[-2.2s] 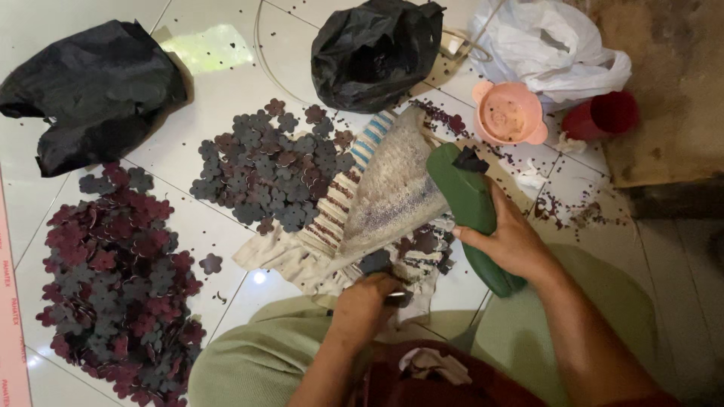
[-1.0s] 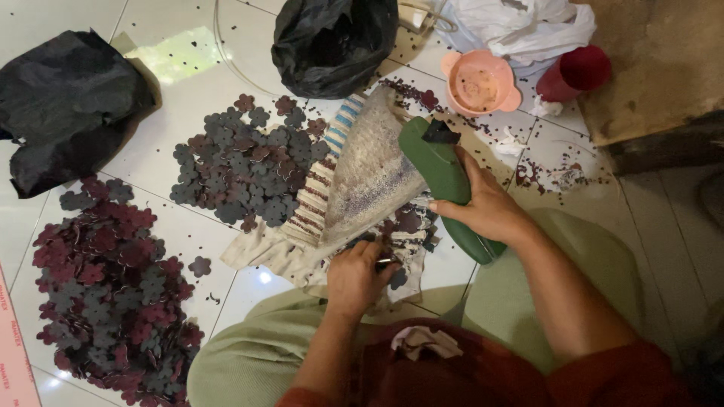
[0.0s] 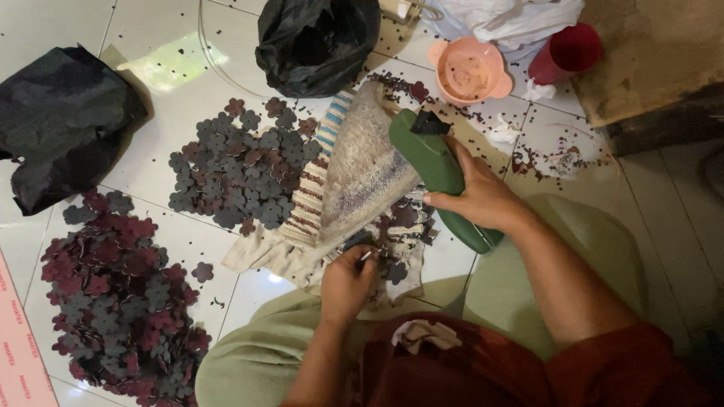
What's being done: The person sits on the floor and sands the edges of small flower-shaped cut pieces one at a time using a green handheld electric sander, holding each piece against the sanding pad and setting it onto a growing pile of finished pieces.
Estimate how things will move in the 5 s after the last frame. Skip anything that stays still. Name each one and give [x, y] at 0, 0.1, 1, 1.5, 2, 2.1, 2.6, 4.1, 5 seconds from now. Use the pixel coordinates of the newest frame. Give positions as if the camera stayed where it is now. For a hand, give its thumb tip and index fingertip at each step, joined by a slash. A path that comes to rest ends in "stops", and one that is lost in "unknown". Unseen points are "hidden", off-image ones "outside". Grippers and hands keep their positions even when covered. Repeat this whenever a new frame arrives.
green plastic shoe last: [440, 177] [439, 178] [427, 180] [425, 180] [426, 178] [426, 177] stops
thin metal hole punch: [365, 257] [361, 254] [384, 228] [379, 229] [364, 212] [371, 211] [371, 209] [373, 210] [324, 189]
left hand: [374, 259]/[371, 252] [374, 251]/[374, 249] [397, 224]/[394, 225] [392, 225]/[394, 226] [367, 212]/[364, 206] [380, 218]/[375, 217] [385, 214]/[381, 214] [394, 206]/[391, 202] [337, 184]/[338, 168]
right hand: [427, 202]/[450, 134] [424, 201]/[447, 135] [409, 220]/[442, 138] [414, 220]/[444, 140] [417, 217]/[443, 138] [417, 215]/[442, 137] [412, 216]/[444, 136] [411, 219]/[438, 135] [413, 213]/[438, 132]

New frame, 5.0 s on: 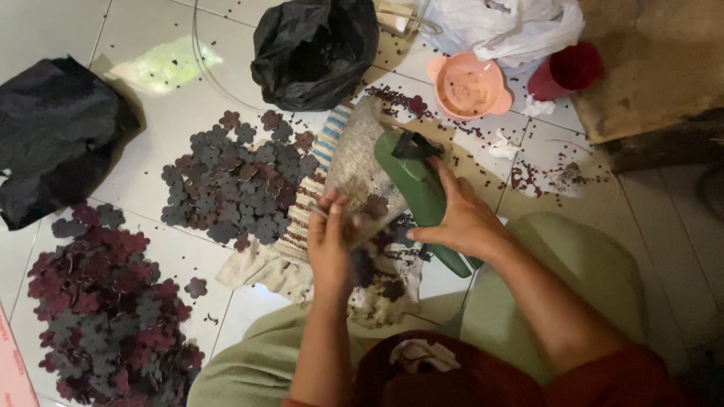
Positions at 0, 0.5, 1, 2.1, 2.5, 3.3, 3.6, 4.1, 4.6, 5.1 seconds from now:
green plastic shoe last: [422, 196] [418, 194] [418, 193] [369, 235] [364, 236] [398, 294] [386, 281] [397, 183] [372, 185] [382, 180]
thin metal hole punch: [324, 211] [349, 198] [350, 197] hidden hidden hidden hidden hidden hidden hidden
left hand: [336, 207]/[337, 190] [354, 190]/[352, 177] [360, 191]/[360, 185] [367, 209]/[365, 202] [360, 208]/[357, 196] [372, 240]/[373, 232] [365, 232]/[365, 225] [355, 185]/[365, 169] [368, 190]/[371, 185] [371, 195]/[376, 182]
right hand: [412, 237]/[438, 155] [411, 236]/[436, 153] [412, 236]/[438, 155] [392, 258]/[417, 188] [389, 251]/[419, 175] [399, 281]/[433, 193] [392, 276]/[430, 185] [432, 231]/[469, 163] [424, 240]/[434, 162] [411, 225]/[432, 175]

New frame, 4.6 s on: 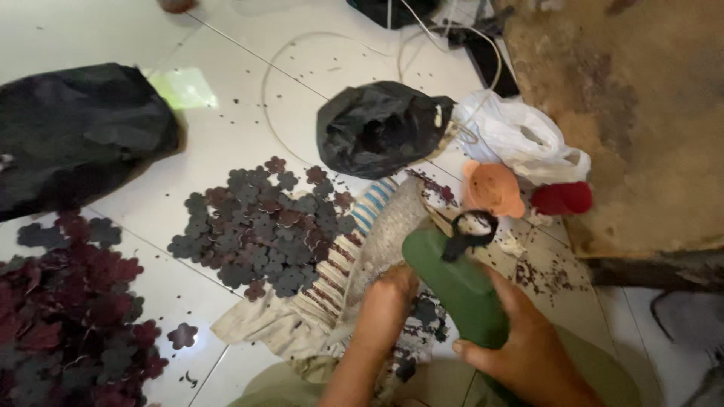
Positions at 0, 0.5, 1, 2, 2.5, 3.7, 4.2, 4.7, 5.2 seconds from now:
green plastic shoe last: [464, 294] [463, 288] [460, 308] [478, 298] [443, 227] [441, 236] [441, 236] [448, 231] [445, 230]
thin metal hole punch: hidden hidden hidden [355, 239] [336, 235] [374, 246] [395, 262] [397, 262] [420, 282]
left hand: [408, 284]/[411, 279] [408, 288]/[414, 277] [411, 271]/[406, 270] [360, 249]/[355, 234] [348, 236]/[350, 222] [385, 258]/[386, 240] [404, 273]/[408, 268] [405, 272]/[411, 267] [414, 292]/[417, 285]
right hand: [473, 351]/[489, 274] [457, 332]/[476, 283] [457, 359]/[479, 282] [462, 332]/[485, 272] [448, 266]/[473, 232] [433, 315]/[420, 298] [455, 278]/[461, 251] [452, 276]/[473, 233] [438, 285]/[471, 229]

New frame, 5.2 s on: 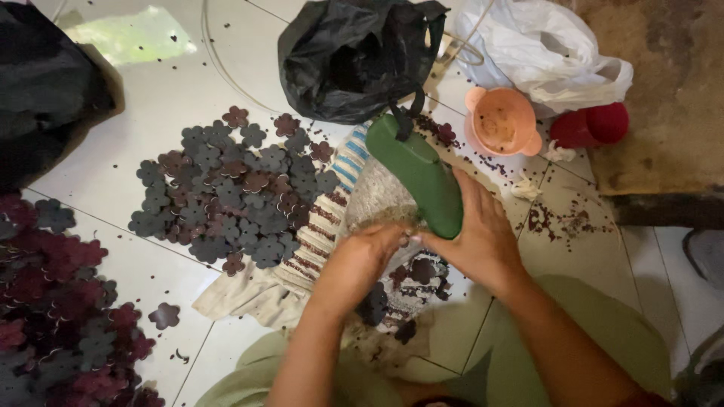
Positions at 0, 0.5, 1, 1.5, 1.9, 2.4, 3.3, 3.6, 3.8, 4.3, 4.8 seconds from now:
green plastic shoe last: [419, 176] [718, 225] [454, 270] [582, 240] [467, 244] [467, 252] [466, 264] [464, 229] [458, 230] [415, 188] [423, 207]
thin metal hole punch: [403, 235] hidden hidden hidden hidden hidden hidden [388, 229] [361, 210] [387, 230] [260, 194]
left hand: [395, 246]/[400, 238] [391, 246]/[401, 237] [392, 246]/[392, 245] [404, 243]/[410, 228] [404, 243]/[408, 232] [404, 240]/[409, 226] [359, 211]/[362, 198] [390, 241]/[390, 220] [360, 223]/[357, 208] [384, 240]/[380, 228] [276, 197]/[270, 191]
right hand: [424, 236]/[460, 169] [555, 270]/[650, 207] [455, 327]/[496, 251] [517, 294]/[587, 235] [453, 313]/[497, 239] [542, 273]/[675, 236] [473, 324]/[500, 253] [463, 299]/[491, 243] [455, 297]/[486, 238] [419, 242]/[453, 176] [411, 325]/[408, 304]

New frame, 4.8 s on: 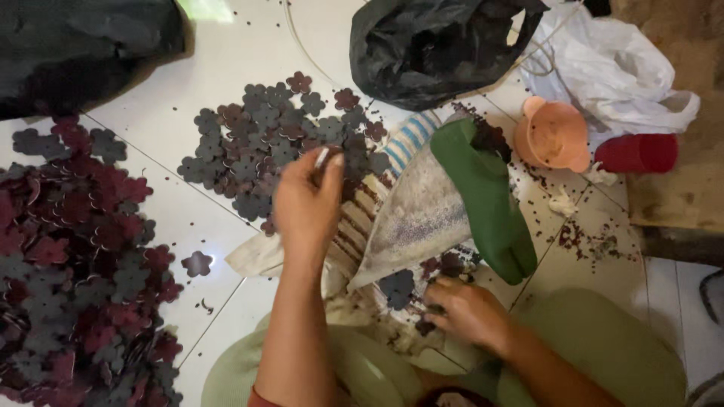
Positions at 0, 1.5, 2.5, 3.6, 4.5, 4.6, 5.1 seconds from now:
green plastic shoe last: [483, 199] [476, 181] [664, 195] hidden [504, 247] [524, 251] [496, 272]
thin metal hole punch: [321, 158] [419, 196] hidden hidden hidden hidden hidden
left hand: [338, 164]/[330, 158] [430, 210]/[428, 209] [442, 238]/[459, 223] [451, 237]/[462, 224] [446, 233]/[449, 225] [448, 225]/[450, 217] [417, 183]/[425, 177]
right hand: [432, 318]/[433, 297] [483, 220]/[516, 179] [559, 290]/[643, 217] [635, 289]/outside [488, 321]/[532, 254] [507, 323]/[552, 257] [492, 339]/[525, 268]

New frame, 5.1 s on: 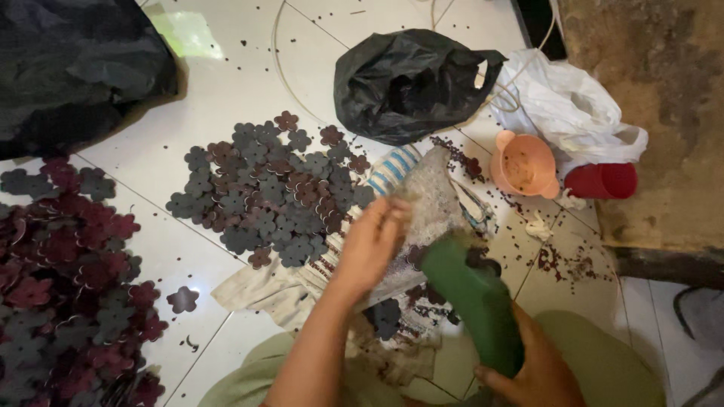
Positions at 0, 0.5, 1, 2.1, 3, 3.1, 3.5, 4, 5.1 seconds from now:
green plastic shoe last: [478, 300] [485, 268] [442, 207] [451, 211] [451, 211] [451, 211] [447, 207] [443, 203] hidden
thin metal hole punch: hidden [426, 253] [250, 175] [356, 195] [357, 193] [366, 199] [402, 229] [409, 236] hidden
dark grey flower-shaped piece: [384, 317] [384, 317] [384, 317] [393, 279] [388, 261] [388, 261] hidden hidden hidden
brown flower-shaped piece: [434, 293] [434, 293] [434, 293] hidden [422, 247] [420, 255] [422, 256] [422, 256] hidden
left hand: [397, 215]/[405, 210] [423, 263]/[427, 251] [262, 176]/[266, 174] [367, 209]/[371, 192] [372, 209]/[374, 191] [379, 218]/[382, 199] [410, 245]/[417, 237] [416, 250]/[423, 239] [420, 262]/[435, 251]
right hand: [479, 368]/[507, 295] [470, 331]/[508, 274] [447, 260]/[489, 206] [409, 289]/[403, 276] [434, 259]/[436, 252] [440, 272]/[436, 259] [464, 248]/[488, 208] [459, 243]/[483, 205] [612, 321]/[691, 272]

